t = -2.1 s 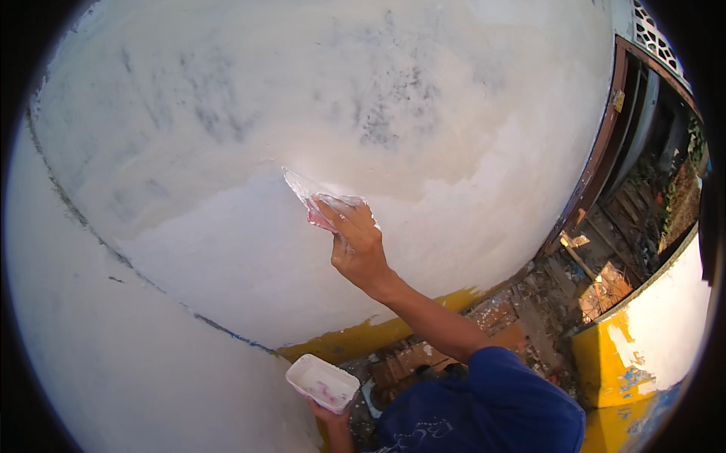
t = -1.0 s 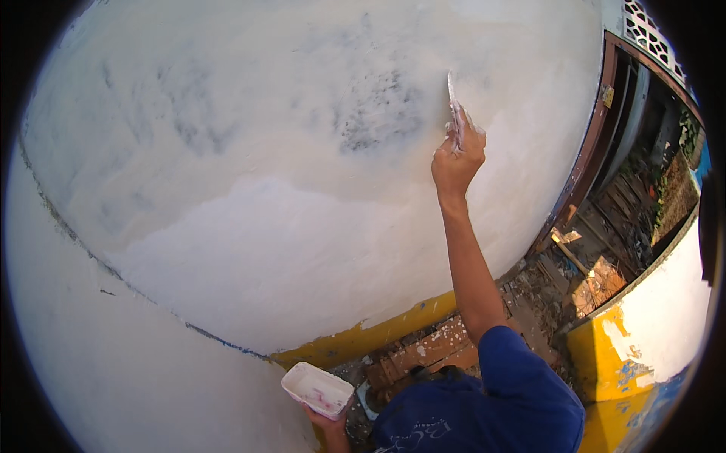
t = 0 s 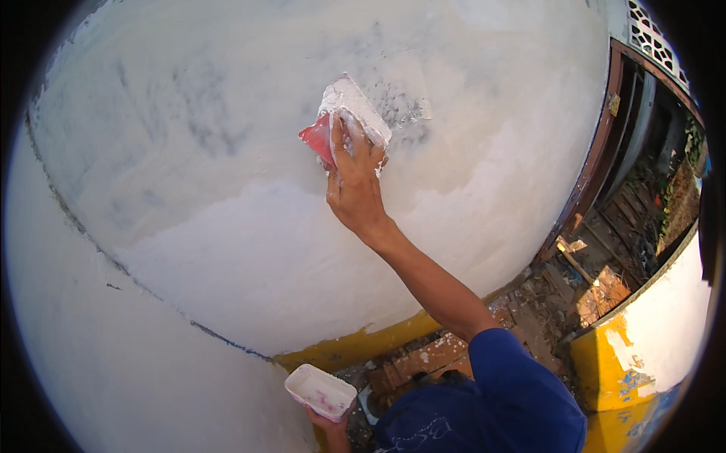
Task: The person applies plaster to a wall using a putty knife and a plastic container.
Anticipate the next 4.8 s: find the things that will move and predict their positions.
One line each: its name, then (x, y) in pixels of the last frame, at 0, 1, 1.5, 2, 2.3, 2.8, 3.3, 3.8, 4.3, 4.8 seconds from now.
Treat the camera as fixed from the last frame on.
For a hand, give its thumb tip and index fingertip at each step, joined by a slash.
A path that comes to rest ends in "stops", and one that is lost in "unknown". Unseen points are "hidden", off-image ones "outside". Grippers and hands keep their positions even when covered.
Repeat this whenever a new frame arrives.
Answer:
red plaster-covered putty knife: (346, 120) (360, 124) (471, 111) (404, 145) (360, 195) (316, 193) (326, 225) (332, 190) (339, 166) (366, 178)
rectangular pink-white plastic container: (321, 392) (319, 398) (318, 400) stops
left hand: (303, 403)/(316, 382) (302, 409)/(314, 388) (300, 411)/(311, 391) stops
right hand: (338, 167)/(333, 119) (345, 172)/(346, 123) (461, 132)/(471, 103) (392, 182)/(395, 138) (365, 229)/(352, 193) (326, 229)/(302, 195) (339, 252)/(313, 230) (333, 228)/(320, 191) (346, 207)/(324, 171) (362, 215)/(342, 188)

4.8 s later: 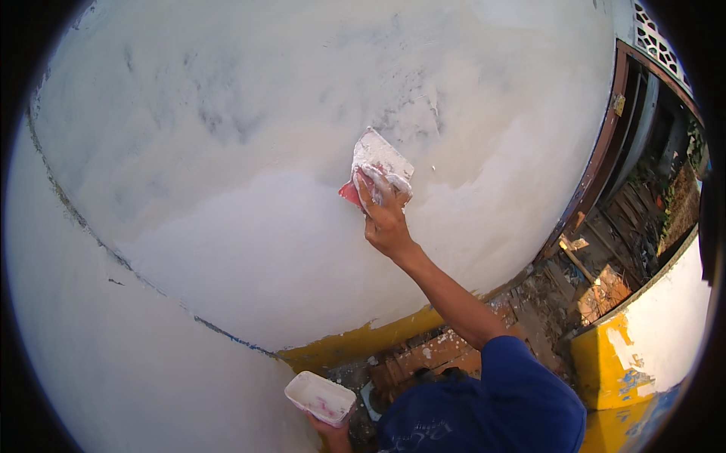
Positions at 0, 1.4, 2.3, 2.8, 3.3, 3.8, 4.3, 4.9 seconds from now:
red plaster-covered putty knife: (378, 171) (355, 163) (460, 108) (496, 118) (538, 97) (533, 121) (507, 152) (532, 115)
rectangular pink-white plastic container: (320, 399) (322, 389) (329, 387) (332, 385) (337, 375) (339, 367) (338, 361) (339, 357)
left hand: (303, 409)/(313, 388) (304, 403)/(315, 379) (310, 398)/(323, 376) (316, 395)/(327, 375) (320, 386)/(332, 367) (320, 376)/(334, 357) (319, 368)/(337, 349) (320, 366)/(333, 347)
right hand: (372, 208)/(354, 180) (376, 200)/(350, 167) (454, 148)/(452, 109) (495, 147)/(497, 115) (536, 119)/(542, 97) (533, 143)/(538, 117) (510, 174)/(509, 150) (536, 132)/(538, 112)

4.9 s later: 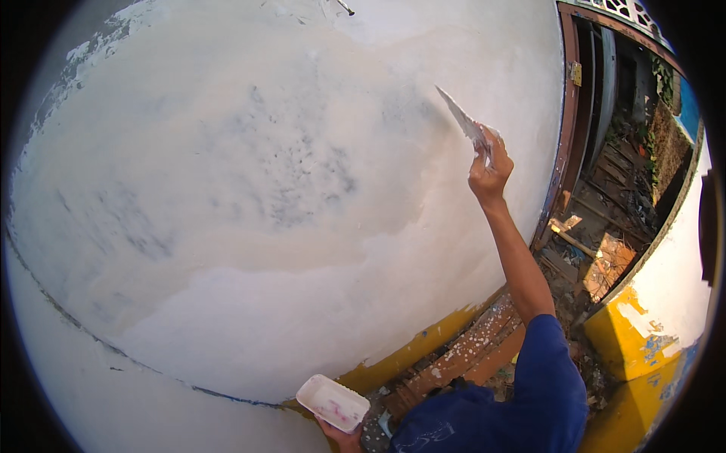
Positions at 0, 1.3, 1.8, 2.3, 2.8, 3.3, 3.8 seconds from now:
red plaster-covered putty knife: (470, 127) (432, 71) (405, 121) (441, 79) (428, 96) (418, 215) (412, 234)
rectangular pink-white plastic container: (332, 403) (370, 350) (376, 343) (382, 331) (394, 341) (373, 378) (363, 378)
left hand: (315, 414)/(325, 395) (342, 356)/(364, 337) (355, 357)/(380, 330) (358, 347)/(384, 324) (367, 354)/(391, 334) (348, 389)/(370, 367) (340, 387)/(360, 367)
right hand: (479, 145)/(475, 123) (448, 91)/(431, 68) (435, 133)/(410, 122) (457, 100)/(439, 74) (451, 115)/(420, 94) (445, 229)/(412, 223) (435, 245)/(407, 240)

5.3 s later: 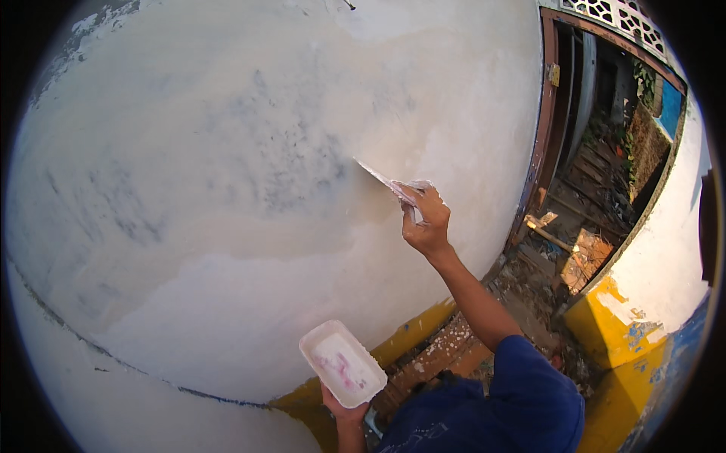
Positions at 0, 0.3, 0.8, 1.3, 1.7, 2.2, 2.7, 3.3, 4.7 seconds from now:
red plaster-covered putty knife: (395, 186) (411, 144) (454, 114) (432, 135) (414, 131) (436, 134) (461, 139) (437, 285) (431, 331)
rectangular pink-white plastic container: (343, 364) (347, 361) (350, 365) (331, 383) (331, 391) (324, 411) (318, 423) (395, 328) (429, 345)
left hand: (320, 376)/(339, 354) (325, 373)/(343, 351) (329, 376)/(343, 354) (331, 400)/(329, 376) (313, 403)/(330, 382) (308, 421)/(332, 401) (307, 437)/(321, 414) (390, 350)/(390, 326) (430, 362)/(418, 349)
right hand: (406, 204)/(396, 184) (409, 173)/(407, 147) (459, 132)/(458, 112) (443, 157)/(434, 135) (416, 161)/(409, 134) (464, 104)/(458, 83) (455, 138)/(449, 116) (444, 282)/(433, 271) (438, 333)/(419, 332)

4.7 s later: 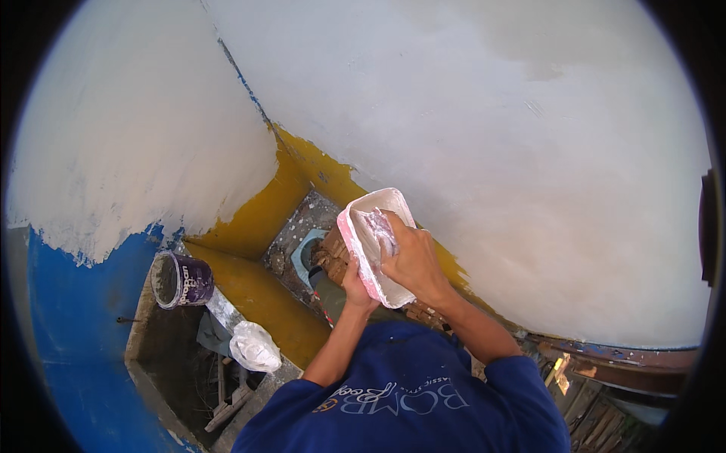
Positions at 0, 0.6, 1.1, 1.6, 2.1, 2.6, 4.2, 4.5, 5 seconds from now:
red plaster-covered putty knife: (382, 233) (400, 252) (516, 140) hidden hidden hidden hidden hidden hidden
left hand: (351, 253)/(370, 235) (358, 247)/(377, 234) (338, 259)/(362, 240) (342, 253)/(365, 240) (337, 255)/(358, 242) (334, 250)/(357, 236) unknown
right hand: (382, 246)/(378, 216) (400, 241)/(396, 227) (542, 152)/(528, 118) unknown

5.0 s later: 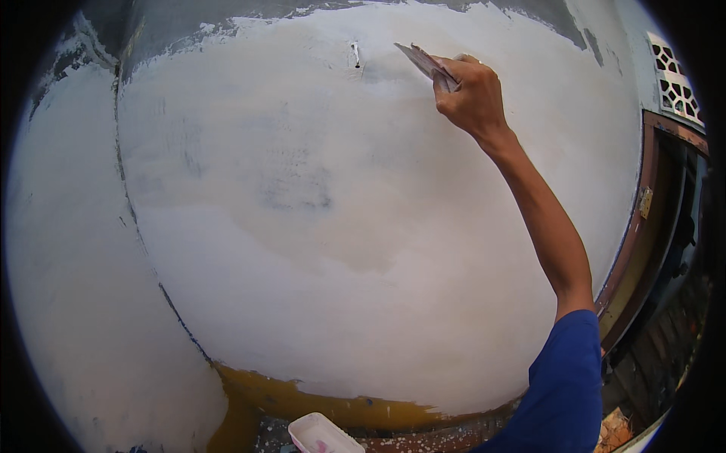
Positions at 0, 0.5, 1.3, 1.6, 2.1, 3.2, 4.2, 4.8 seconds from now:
red plaster-covered putty knife: (429, 67) (437, 57) (358, 81) (352, 103) (378, 94) (371, 84) (348, 106) (404, 67)
right hand: (432, 81)/(421, 67) (442, 76)/(433, 58) (378, 92)/(357, 84) (382, 109)/(361, 102) (395, 108)/(375, 98) (383, 108)/(380, 100) (381, 110)/(358, 101) (425, 83)/(405, 77)

